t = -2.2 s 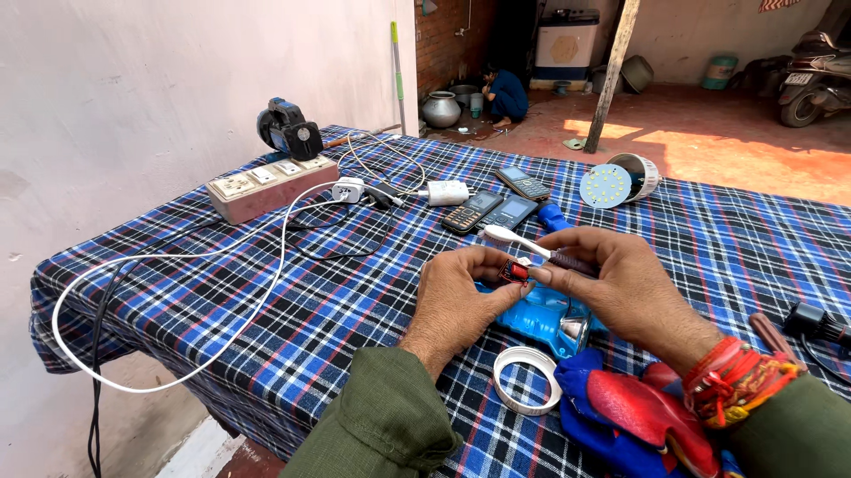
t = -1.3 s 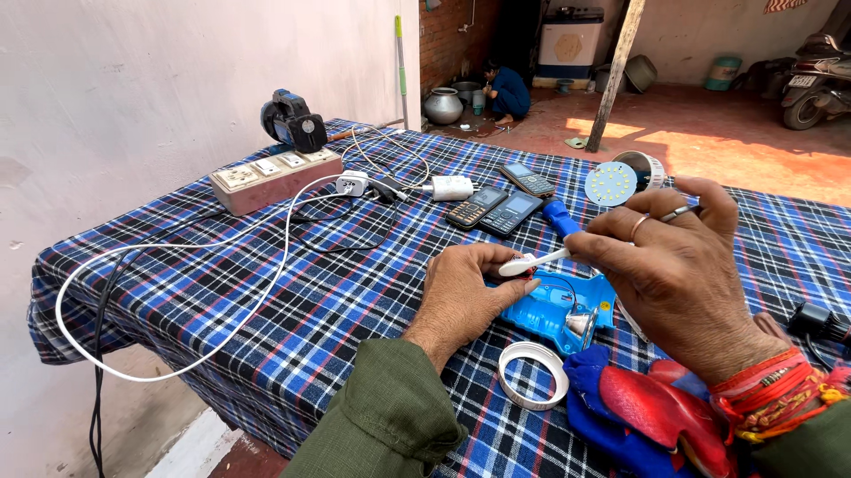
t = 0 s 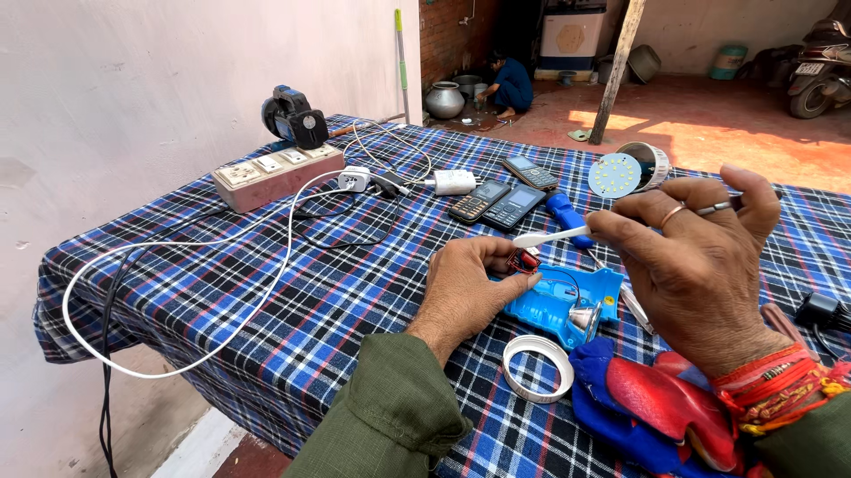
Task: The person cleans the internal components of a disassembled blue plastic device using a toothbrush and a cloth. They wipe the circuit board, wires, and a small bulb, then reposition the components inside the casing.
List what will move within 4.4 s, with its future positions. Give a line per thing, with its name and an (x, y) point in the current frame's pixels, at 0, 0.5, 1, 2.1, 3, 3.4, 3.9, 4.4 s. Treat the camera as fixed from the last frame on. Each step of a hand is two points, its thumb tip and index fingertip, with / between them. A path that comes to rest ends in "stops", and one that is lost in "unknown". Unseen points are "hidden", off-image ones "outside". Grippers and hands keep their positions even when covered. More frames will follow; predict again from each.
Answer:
white and maroon toothbrush: (593, 228) (588, 236) (604, 239) (607, 246) (591, 252) (591, 259) (595, 263) (594, 244)
right hand: (606, 237)/(587, 230) (605, 244)/(594, 237) (609, 247)/(610, 241) (612, 251)/(617, 245) (592, 265)/(591, 252) (589, 268)/(588, 256) (592, 271)/(594, 258) (570, 273)/(578, 252)

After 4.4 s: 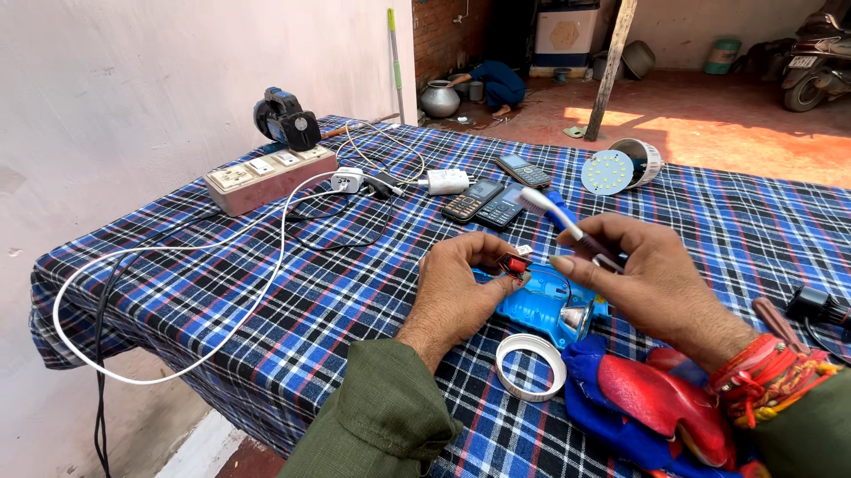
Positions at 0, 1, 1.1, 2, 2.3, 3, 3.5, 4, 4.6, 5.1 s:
white and maroon toothbrush: (585, 240) (560, 255) (559, 256) (565, 267) (599, 256) (580, 275) (581, 268) (579, 280) (576, 272) (575, 273)
right hand: (561, 270)/(569, 249) (549, 266)/(552, 252) (554, 269)/(553, 253) (548, 287)/(548, 265) (570, 274)/(566, 244) (575, 282)/(581, 270) (570, 279)/(583, 270) stops

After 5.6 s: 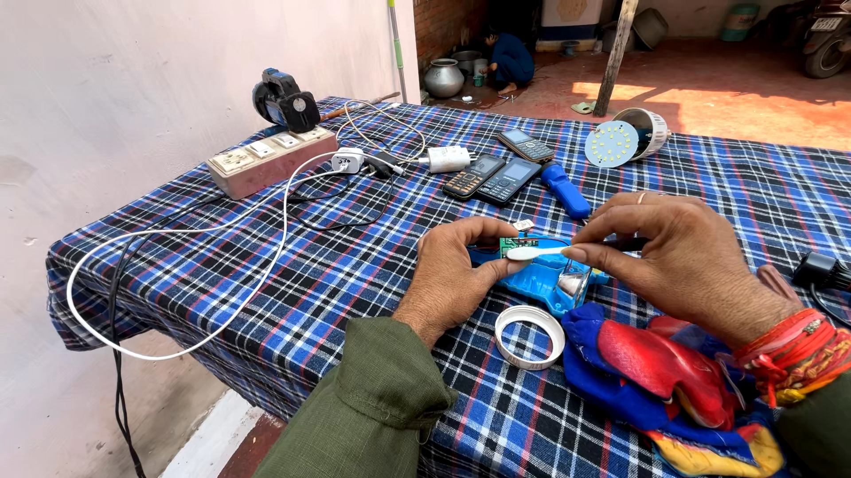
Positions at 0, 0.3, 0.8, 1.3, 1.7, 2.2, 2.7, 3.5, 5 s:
white and maroon toothbrush: (582, 248) (595, 230) (599, 232) (593, 235) (596, 224) (578, 235) (574, 241) (577, 247) (619, 254)
right hand: (573, 257)/(585, 247) (592, 240)/(600, 234) (594, 239)/(605, 235) (585, 243)/(598, 239) (592, 232)/(599, 227) (567, 243)/(581, 236) (567, 255)/(576, 238) (563, 255)/(571, 244) (605, 224)/(601, 202)

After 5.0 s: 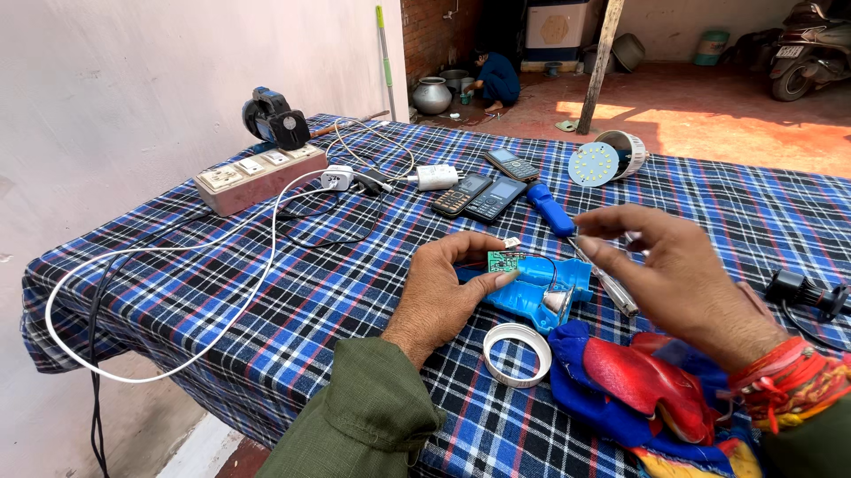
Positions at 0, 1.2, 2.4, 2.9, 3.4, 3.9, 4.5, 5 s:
white and maroon toothbrush: (601, 275) (669, 278) stops
small green circuit board with wires: (503, 262) (513, 263) (504, 277) stops
blue plastic torch casing with reflector: (531, 291) (515, 291) (510, 289) stops
left hand: (512, 282)/(506, 254) (475, 291)/(479, 254) (487, 317)/(477, 279) (490, 318)/(478, 284) (497, 343)/(477, 285) (493, 333)/(474, 281) (499, 329)/(478, 281) (499, 327)/(477, 281)
right hand: (588, 246)/(583, 224) (543, 258)/(531, 250) (522, 279)/(526, 267) (529, 290)/(530, 275) stops

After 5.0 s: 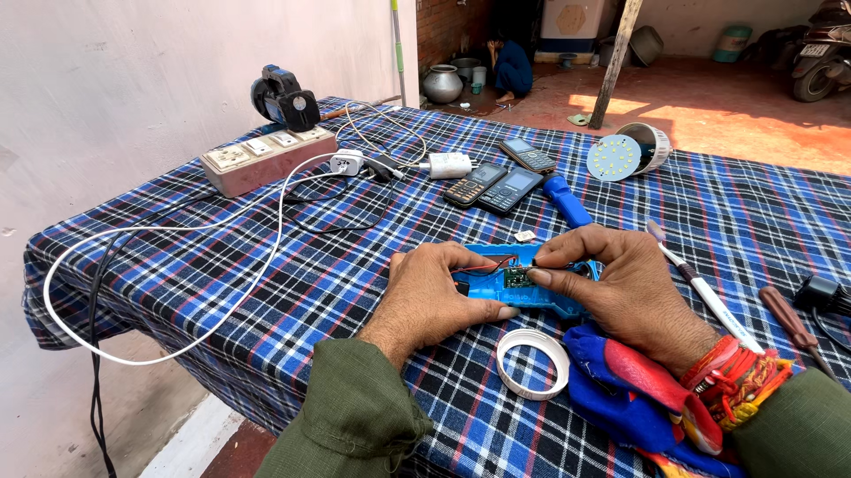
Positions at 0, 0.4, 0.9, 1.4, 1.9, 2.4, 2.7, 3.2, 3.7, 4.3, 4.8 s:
left hand: (512, 325)/(490, 276) (515, 328)/(491, 283) (519, 318)/(493, 273) (518, 315)/(497, 271) (513, 306)/(520, 260) (512, 308)/(515, 260) (511, 308)/(514, 264) (512, 309)/(518, 262) (513, 309)/(511, 259) stops
right hand: (541, 283)/(545, 267) (545, 283)/(546, 269) (543, 274)/(546, 262) (544, 272)/(546, 256) (546, 272)/(537, 235) (545, 267)/(537, 247) stops

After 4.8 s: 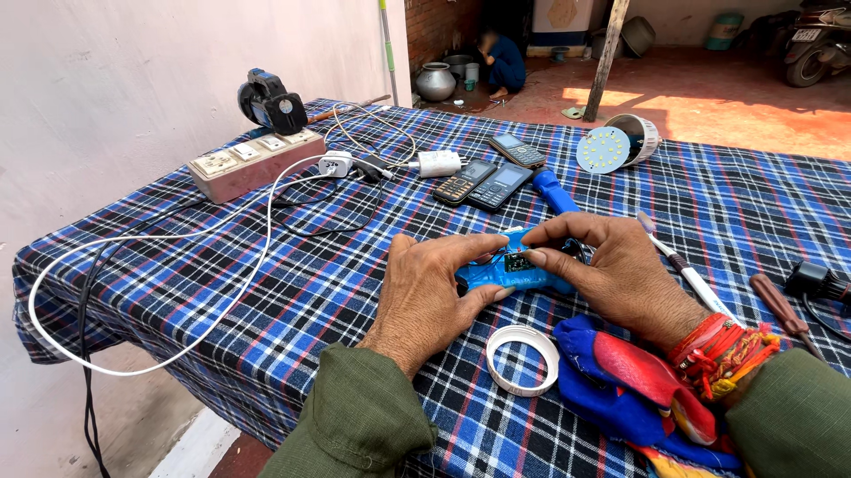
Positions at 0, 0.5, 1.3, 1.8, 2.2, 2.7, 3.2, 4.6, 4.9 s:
small green circuit board with wires: (519, 262) (517, 264) (518, 274) (520, 272) (521, 273) (523, 273) (522, 276) (527, 284) (527, 282)
left hand: (506, 304)/(503, 252) (507, 306)/(506, 259) (507, 302)/(507, 269) (504, 304)/(507, 269) (505, 304)/(508, 271) (505, 308)/(509, 269) (504, 310)/(506, 278) (471, 269)/(455, 255) (502, 280)/(479, 251)
right hand: (533, 264)/(531, 246) (532, 263)/(530, 245) (534, 273)/(528, 255) (561, 268)/(549, 249) (550, 282)/(544, 264) (555, 292)/(548, 247) (553, 308)/(558, 238) (560, 292)/(557, 269) (563, 292)/(557, 275)

